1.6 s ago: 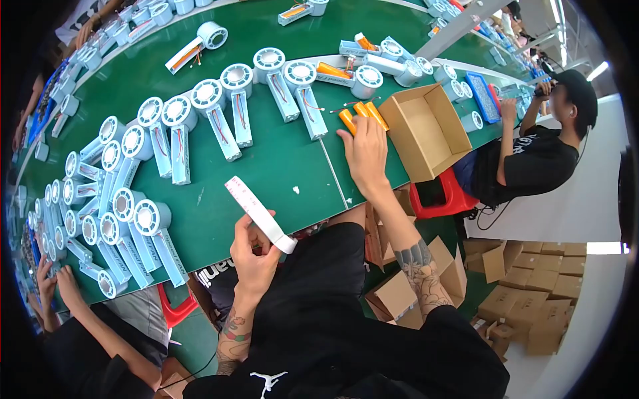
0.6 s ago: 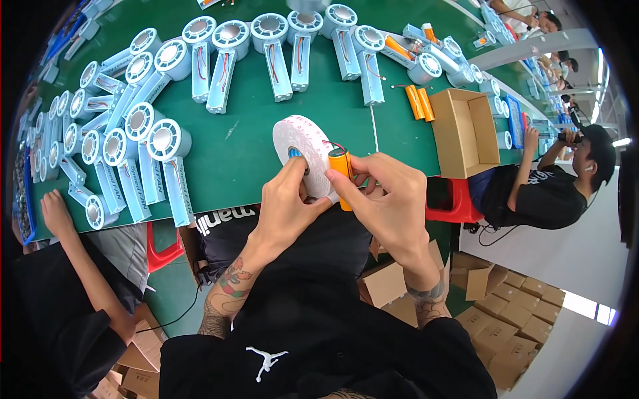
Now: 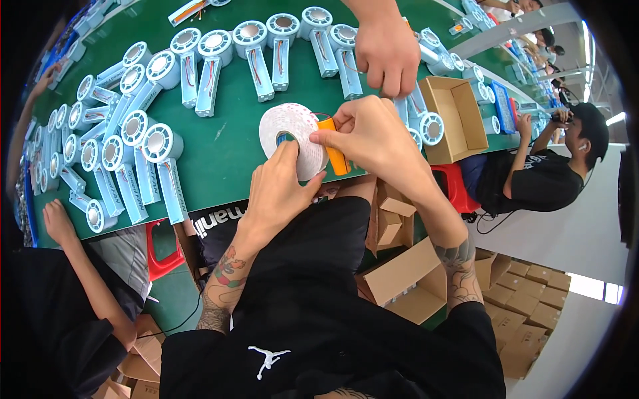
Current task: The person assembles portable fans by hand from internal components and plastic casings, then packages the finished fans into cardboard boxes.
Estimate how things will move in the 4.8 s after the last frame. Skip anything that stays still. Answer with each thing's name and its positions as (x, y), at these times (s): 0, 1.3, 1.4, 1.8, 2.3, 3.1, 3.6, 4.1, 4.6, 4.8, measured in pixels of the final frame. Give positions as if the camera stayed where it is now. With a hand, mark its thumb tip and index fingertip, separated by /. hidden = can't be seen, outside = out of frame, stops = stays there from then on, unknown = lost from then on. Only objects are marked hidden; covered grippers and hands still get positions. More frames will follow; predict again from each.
white tape roll: (292, 141) (289, 157) (296, 158) (319, 156) (338, 135) stops
orange battery: (333, 147) (358, 171) (365, 167) (446, 138) (360, 167) (248, 118) (283, 215) (335, 194) (324, 174) (319, 173)
light blue fan casing: (255, 57) (255, 57) (255, 57) (255, 57) (255, 57) (250, 67) (268, 143) (280, 159) (287, 161) (288, 164)
left hand: (314, 177)/(296, 161) (322, 189)/(298, 180) (326, 188)/(302, 179) (339, 195)/(319, 175) (261, 97)/(265, 87) (251, 85)/(249, 77) (260, 154)/(260, 147) (278, 141)/(277, 139) (282, 134)/(282, 135) (284, 134)/(281, 134)
right hand: (322, 135)/(344, 137) (344, 170)/(353, 161) (352, 168)/(358, 159) (437, 133)/(448, 128) (345, 167)/(353, 159) (238, 126)/(257, 127) (275, 225)/(288, 209) (326, 210)/(333, 178) (319, 181)/(336, 155) (314, 180)/(327, 158)

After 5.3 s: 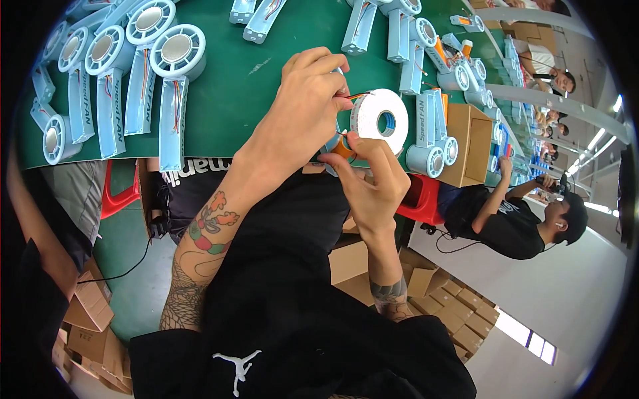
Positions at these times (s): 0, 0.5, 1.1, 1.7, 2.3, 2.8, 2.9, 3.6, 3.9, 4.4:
orange battery: (342, 147) (333, 138) (329, 131) (325, 130) (335, 139) (331, 140) (330, 142) (323, 141) (318, 134) (352, 132)
light blue fan casing: (332, 130) (335, 117) (330, 105) (331, 106) (332, 112) (334, 117) (334, 117) (328, 119) (325, 116) (374, 106)
left hand: (339, 99)/(338, 99) (340, 100)/(337, 98) (330, 99)/(326, 92) (330, 100)/(329, 92) (332, 99)/(329, 91) (335, 102)/(333, 92) (334, 102)/(332, 92) (330, 102)/(332, 97) (323, 101)/(328, 98) (369, 153)/(392, 73)
right hand: (330, 154)/(351, 139) (323, 141)/(333, 125) (326, 132)/(334, 118) (326, 119)/(328, 117) (327, 138)/(334, 127) (324, 141)/(331, 127) (325, 131)/(332, 122) (319, 126)/(329, 138) (319, 123)/(323, 129) (345, 132)/(344, 112)

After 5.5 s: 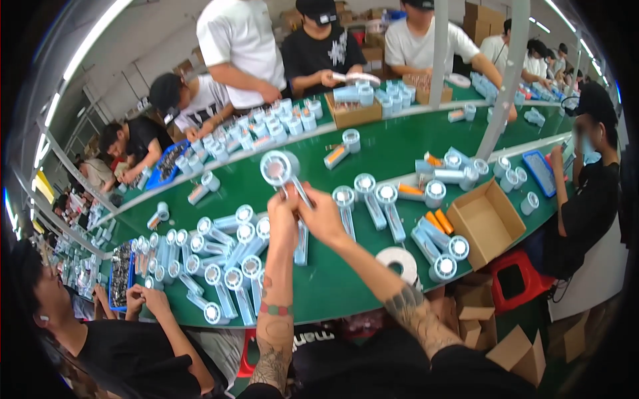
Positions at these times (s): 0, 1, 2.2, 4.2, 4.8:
white tape roll: (396, 267) (396, 270) (331, 294) (347, 280) (344, 275)
orange battery: (434, 221) (434, 221) (434, 221) (361, 289) (365, 275)
light blue fan casing: (286, 180) (231, 214) stops
left hand: (296, 194)/(304, 188) (390, 295)/(395, 276) (349, 303)/(336, 285) (360, 305)/(349, 288) (363, 296)/(349, 283)
right hand: (292, 200)/(294, 199) (425, 268)/(424, 267) (410, 313)/(409, 313) (359, 284)/(363, 276) (360, 271)/(370, 268)

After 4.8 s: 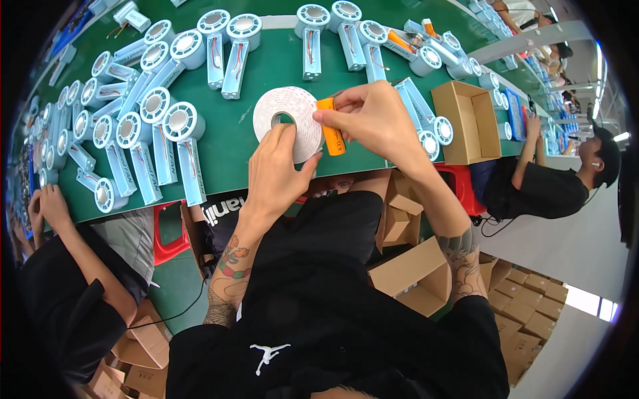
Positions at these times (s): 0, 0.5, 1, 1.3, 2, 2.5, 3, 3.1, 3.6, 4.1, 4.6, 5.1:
white tape roll: (289, 123) (290, 150) (300, 146) (319, 146) (366, 139) (373, 135) stops
orange battery: (332, 127) (317, 113) (358, 147) (372, 161) (444, 163) (292, 92) (298, 125) (307, 161) (348, 206) (355, 155) (344, 150) (336, 148)
light blue fan casing: (312, 38) (312, 38) (312, 38) (312, 38) (312, 38) (312, 38) (307, 71) (309, 93) (311, 121) stops
left hand: (314, 157)/(299, 135) (315, 179)/(296, 172) (331, 177)/(306, 176) (340, 175)/(316, 172) (375, 163)/(375, 141) (297, 44)/(300, 37) (291, 83)/(292, 75) (291, 110)/(294, 100) (307, 124)/(309, 120) (314, 122)/(313, 121) stops
right hand: (324, 119)/(336, 118) (319, 112)/(327, 103) (352, 152)/(360, 147) (361, 162)/(366, 156) (451, 156)/(450, 142) (288, 106)/(305, 99) (296, 137)/(314, 139) (304, 170)/(320, 164) (337, 203)/(344, 182) (340, 159)/(357, 135) (328, 158)/(338, 136) (326, 152)/(328, 134)

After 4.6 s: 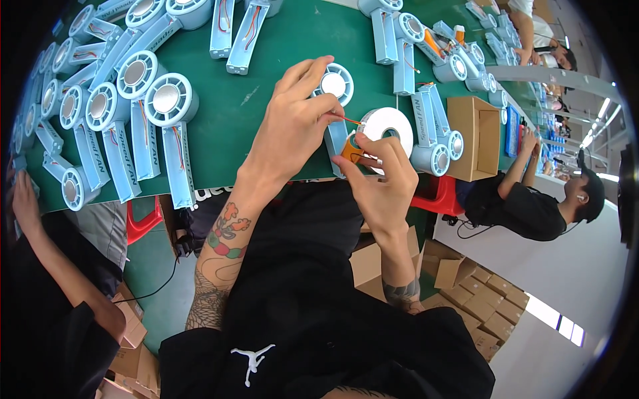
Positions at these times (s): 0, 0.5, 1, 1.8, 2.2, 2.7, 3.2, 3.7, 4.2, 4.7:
white tape roll: (386, 134) (386, 134) (386, 134) (386, 134) (386, 134) (386, 134) (384, 136) (382, 139) (332, 117) (305, 129)
orange battery: (352, 149) (344, 145) (340, 150) (337, 123) (332, 104) (357, 23) outside hidden hidden hidden
light blue fan casing: (335, 114) (334, 113) (336, 120) (359, 89) (386, 78) outside outside outside stops
left hand: (332, 116)/(332, 115) (333, 115)/(336, 113) (333, 114)/(337, 111) (328, 115)/(332, 118) (331, 89)/(337, 85) (317, 128)/(326, 98) (312, 160)/(329, 158) (364, 168)/(379, 154) (329, 165)/(332, 134) (323, 163)/(322, 131)
right hand: (340, 160)/(358, 139) (339, 153)/(347, 134) (342, 133)/(344, 121) (330, 124)/(339, 108) (335, 112)/(340, 90) (361, 34)/(358, 22) outside (420, 172)/(423, 160) (377, 212)/(382, 208) (453, 116)/(453, 115)

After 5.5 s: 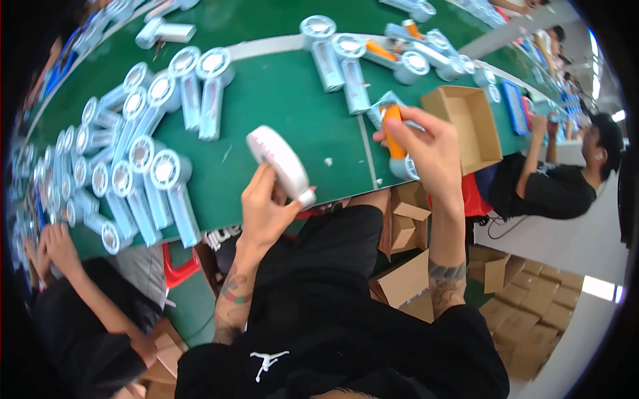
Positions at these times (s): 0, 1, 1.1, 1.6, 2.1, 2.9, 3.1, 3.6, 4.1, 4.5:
white tape roll: (279, 164) (282, 162) (279, 159) (270, 157) (277, 175) (278, 171) (290, 174) (323, 165) (322, 152) (322, 152)
orange battery: (394, 131) (322, 173) (318, 164) (300, 157) (304, 151) (348, 183) (359, 175) (440, 143) (279, 240) (218, 246)
left hand: (303, 192)/(288, 175) (308, 198)/(285, 180) (306, 195)/(283, 178) (299, 190)/(275, 181) (303, 210)/(281, 200) (311, 204)/(288, 191) (314, 205)/(295, 192) (349, 203)/(332, 175) (204, 252)/(203, 246) (194, 209)/(188, 198)
right hand: (389, 124)/(384, 116) (319, 162)/(336, 163) (313, 159)/(331, 164) (292, 149)/(311, 159) (299, 139)/(310, 149) (338, 185)/(343, 171) (342, 181)/(349, 173) (422, 142)/(439, 131) (270, 260)/(281, 235) (225, 254)/(233, 237)

